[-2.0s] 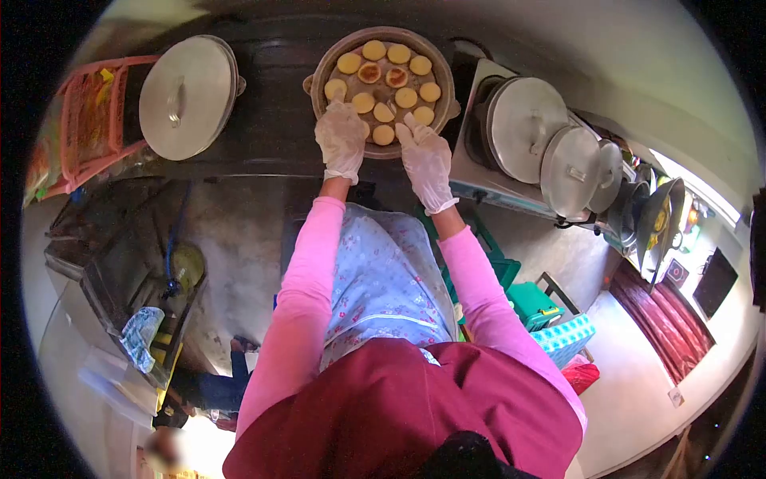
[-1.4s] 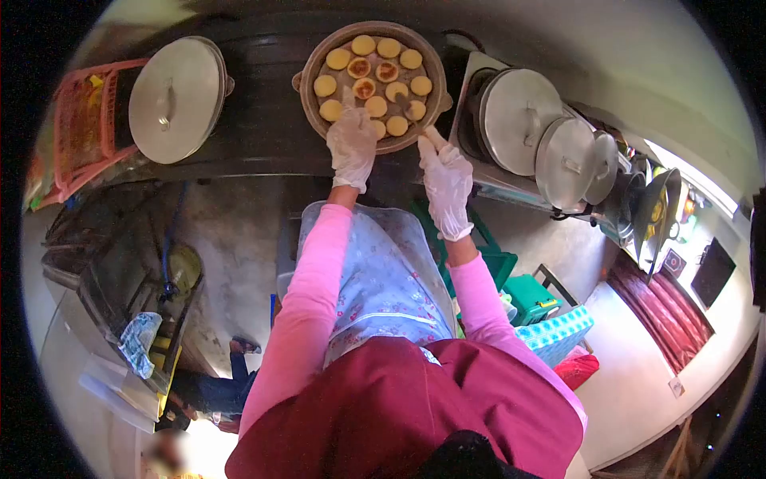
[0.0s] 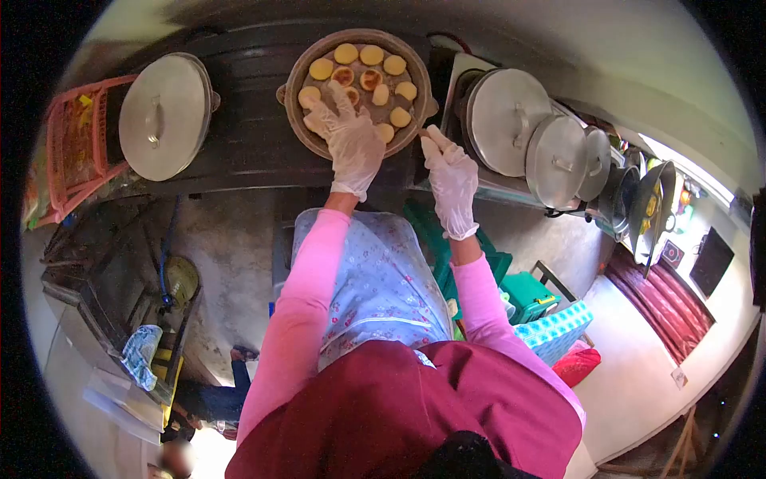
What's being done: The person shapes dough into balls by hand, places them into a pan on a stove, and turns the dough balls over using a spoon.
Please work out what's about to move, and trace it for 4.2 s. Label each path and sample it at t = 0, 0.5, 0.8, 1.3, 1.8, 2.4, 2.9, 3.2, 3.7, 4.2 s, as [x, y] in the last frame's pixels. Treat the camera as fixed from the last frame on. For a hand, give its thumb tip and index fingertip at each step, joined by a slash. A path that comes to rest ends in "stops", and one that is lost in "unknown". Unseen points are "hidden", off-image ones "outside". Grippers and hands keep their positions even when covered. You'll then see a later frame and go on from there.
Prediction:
small metal spatula with wooden handle: [415, 129] [424, 103] [416, 124] [526, 108] [573, 145] [588, 149] [602, 158] [567, 139] [511, 245] [468, 216]
aluminium lid with strap handle: [557, 162] [557, 162] [557, 162] [557, 162] [558, 160] [576, 164] [586, 171] [549, 151] stops
left hand: [371, 126]/[364, 109] [362, 119]/[359, 104] [377, 126]/[365, 107] [341, 148]/[345, 129] [272, 216]/[270, 202] [299, 214]/[297, 201] [319, 207]/[316, 193] [344, 216]/[346, 203] [450, 210]/[448, 201] [447, 201]/[442, 193]
right hand: [423, 143]/[428, 134] [427, 116]/[431, 111] [419, 139]/[422, 134] [518, 139]/[529, 127] [566, 158]/[570, 161] [581, 160]/[580, 165] [591, 167]/[597, 163] [558, 150]/[562, 150] [504, 236]/[504, 232] [462, 221]/[458, 215]

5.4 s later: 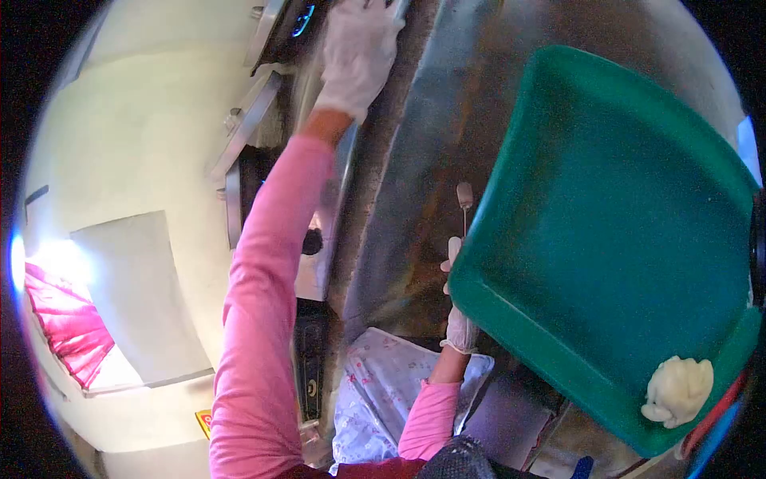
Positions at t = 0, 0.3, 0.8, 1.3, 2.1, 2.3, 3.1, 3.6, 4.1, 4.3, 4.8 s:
small metal spatula with wooden handle: [464, 218] [472, 215] [467, 216] [467, 218] [472, 217] [470, 217] [470, 218] [461, 229] [450, 242] [435, 236] [421, 247]
left hand: [394, 23]/[381, 3] outside [377, 1]/[377, 1] outside outside outside outside [407, 232]/[410, 220] [300, 349]/[318, 355] [302, 352]/[314, 353] [313, 380]/[323, 378]
right hand: [458, 245]/[458, 249] [459, 240]/[460, 245] [454, 240]/[456, 244] [454, 241]/[455, 245] [457, 243]/[457, 246] [457, 245]/[456, 248] [460, 245]/[458, 249] [435, 252]/[441, 253] [430, 259]/[441, 257] [419, 260]/[432, 257] [404, 268]/[421, 263]

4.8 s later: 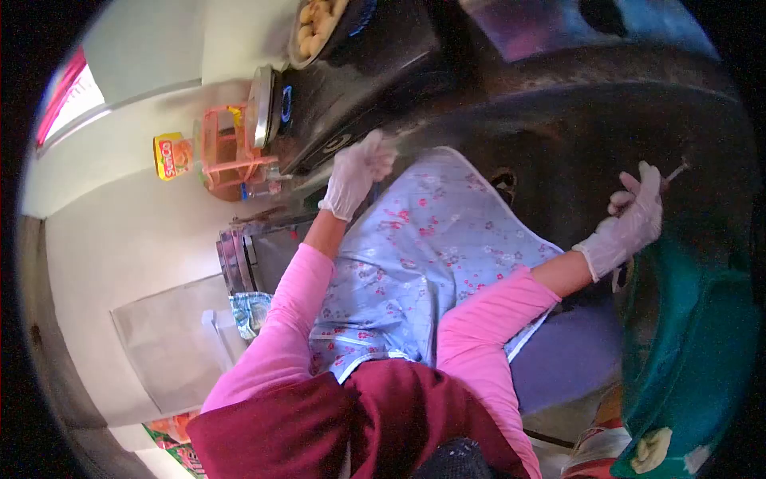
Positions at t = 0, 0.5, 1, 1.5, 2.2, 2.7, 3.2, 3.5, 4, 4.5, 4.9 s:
small metal spatula with wooden handle: [674, 175] [672, 177] [667, 167] [662, 154] [669, 159] [670, 159] [670, 160] [670, 159] [672, 161] [673, 162] [682, 171]
left hand: [363, 139]/[376, 143] [313, 175]/[310, 181] [311, 172]/[308, 180] [307, 170]/[306, 172] [301, 170]/[306, 171] [310, 174]/[309, 174] [306, 173]/[305, 172] [309, 175]/[308, 179] [308, 173]/[307, 175] [300, 172]/[307, 175] [379, 129]/[384, 138]

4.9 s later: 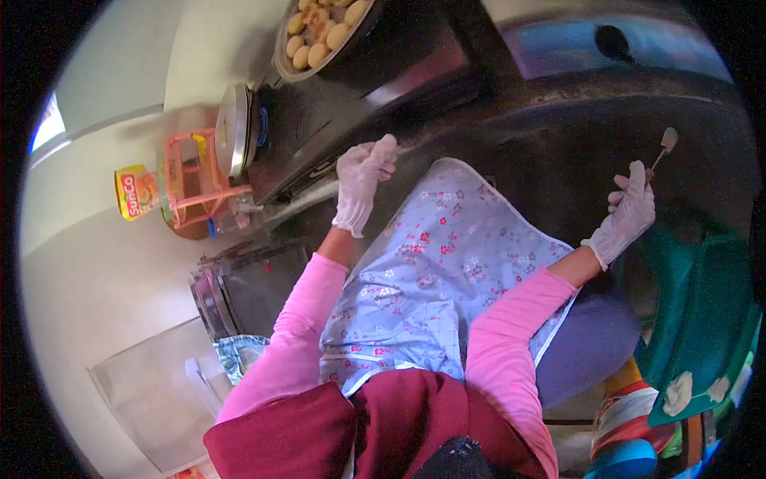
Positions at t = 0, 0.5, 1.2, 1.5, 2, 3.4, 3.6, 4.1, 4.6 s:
small metal spatula with wooden handle: [661, 154] [665, 165] [714, 121] [315, 14] [227, 39] [230, 96] [208, 134] [206, 120] [297, 24]
round aluminium pan lid: [233, 131] [233, 131] [233, 131] [233, 131] [233, 131] [239, 97] [216, 130] [235, 131] [235, 131]
left hand: [385, 141]/[386, 151] [389, 119]/[395, 123] [368, 158]/[376, 161] [270, 120]/[283, 113] [211, 126]/[209, 119] [224, 198]/[229, 191] [227, 202]/[232, 195] [223, 201]/[231, 194] [274, 59]/[277, 40]
right hand: [640, 162]/[633, 169] [645, 168]/[635, 173] [674, 117]/[665, 99] [325, 24]/[341, 10] [218, 47]/[235, 48] [225, 107]/[239, 95] [205, 138]/[215, 129] [201, 128]/[213, 118] [289, 34]/[312, 24]

